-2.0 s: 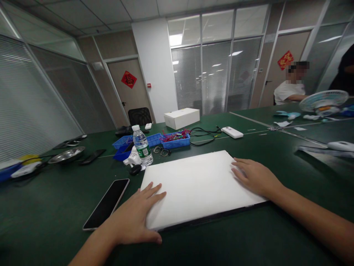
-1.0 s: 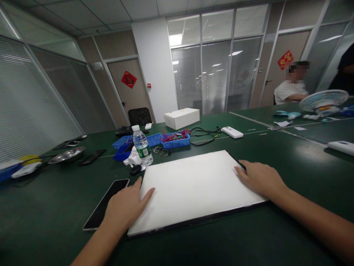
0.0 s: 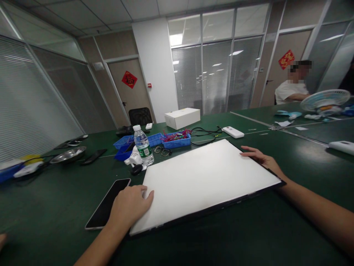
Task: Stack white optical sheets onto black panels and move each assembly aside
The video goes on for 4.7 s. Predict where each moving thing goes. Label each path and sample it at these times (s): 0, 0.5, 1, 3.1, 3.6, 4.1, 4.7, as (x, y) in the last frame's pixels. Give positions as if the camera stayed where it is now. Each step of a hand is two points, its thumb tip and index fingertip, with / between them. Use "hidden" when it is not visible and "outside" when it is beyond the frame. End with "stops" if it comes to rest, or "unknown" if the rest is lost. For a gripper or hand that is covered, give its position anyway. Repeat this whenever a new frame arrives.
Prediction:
black display panel: (204, 183) (213, 180) (211, 178) hidden hidden (251, 206) (212, 194)
opaque white sheet: (204, 179) (213, 174) (211, 167) hidden hidden (337, 165) (337, 165)
left hand: (152, 191)/(147, 190) (147, 186)/(152, 184) (151, 184)/(154, 178) (157, 180)/(156, 175) (157, 180)/(156, 175) (151, 174)/(154, 175) (163, 188)/(163, 181)
right hand: (246, 163)/(242, 157) (260, 157)/(255, 155) (267, 153)/(264, 149) unknown

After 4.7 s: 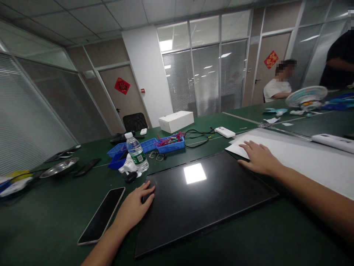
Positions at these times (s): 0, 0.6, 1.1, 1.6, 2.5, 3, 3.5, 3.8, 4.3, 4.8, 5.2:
black display panel: (202, 196) (197, 194) (197, 194) (197, 194) (197, 189) stops
translucent optical film: hidden hidden hidden (297, 168) (294, 168) (237, 174) (201, 186) stops
left hand: (153, 194)/(155, 187) (150, 194)/(151, 186) (152, 195)/(153, 187) (152, 195)/(153, 187) (153, 195)/(151, 184) (152, 196)/(152, 183) (145, 188)/(148, 179) (150, 196)/(151, 182) stops
right hand: (238, 159)/(241, 146) (252, 155)/(264, 152) (253, 155)/(263, 154) (260, 159)/(266, 160) (259, 152)/(265, 156) (220, 187)/(216, 188) (204, 216)/(194, 206) (242, 158)/(246, 151) (244, 162)/(253, 154) unknown

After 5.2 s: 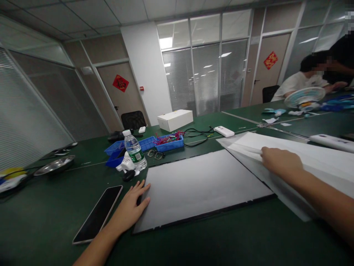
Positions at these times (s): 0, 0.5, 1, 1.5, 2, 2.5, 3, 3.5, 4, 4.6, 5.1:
translucent optical film: (290, 168) (228, 178) (201, 189) (196, 187) (197, 188) (197, 188) (197, 188) (197, 188) hidden hidden hidden
translucent optical film: hidden (281, 186) (281, 186) (281, 186) (281, 186) (281, 181) (288, 172) (208, 171) (193, 184) (197, 187) (196, 187)
left hand: (150, 197)/(150, 184) (148, 195)/(149, 184) (149, 194)/(149, 184) (148, 195)/(149, 184) (145, 195)/(149, 185) (146, 195)/(149, 185) (145, 195)/(149, 185) (146, 195)/(150, 185) (145, 193)/(149, 186) (146, 193)/(143, 180) (147, 192)/(148, 184)
right hand: (262, 154)/(266, 158) (221, 190)/(214, 180) (216, 208)/(204, 202) (219, 186)/(210, 177) (245, 160)/(257, 161) (243, 161)/(253, 159) (251, 158)/(258, 159) (226, 188)/(216, 172) (221, 210)/(206, 188) (216, 213)/(207, 207) (221, 188)/(213, 181)

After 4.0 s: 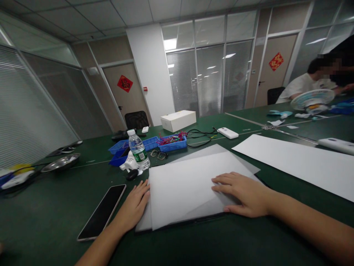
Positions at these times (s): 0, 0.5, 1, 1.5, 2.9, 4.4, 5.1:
opaque white sheet: (302, 163) (302, 163) (302, 163) (306, 165) hidden (201, 189) (199, 189)
left hand: (150, 192)/(153, 185) (151, 193)/(147, 180) (151, 192)/(152, 184) (150, 193)/(150, 184) (150, 194)/(151, 183) (150, 196)/(152, 183) (150, 195)/(148, 181)
right hand: (227, 213)/(211, 190) (223, 215)/(213, 209) (227, 189)/(219, 182) (259, 159)/(262, 163) unknown

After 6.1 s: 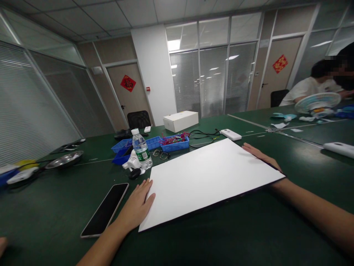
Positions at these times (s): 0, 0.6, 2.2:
left hand: (154, 193)/(153, 181) (147, 189)/(153, 179) (156, 198)/(155, 182)

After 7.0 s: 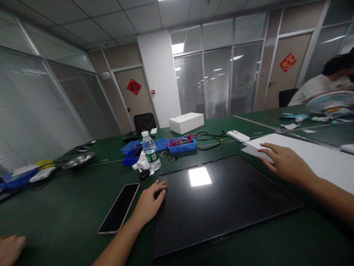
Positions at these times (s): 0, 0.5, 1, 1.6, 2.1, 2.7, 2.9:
opaque white sheet: (313, 161) (327, 165) (338, 167) (298, 178) (226, 191) (217, 194) (217, 194)
left hand: (165, 191)/(169, 187) (171, 190)/(170, 182) (171, 191)/(169, 182) stops
right hand: (262, 159)/(259, 153) (280, 162)/(284, 162) (282, 162)/(288, 167) (254, 173)/(258, 175) (234, 220)/(240, 216) (252, 174)/(247, 171) (262, 165)/(264, 167)

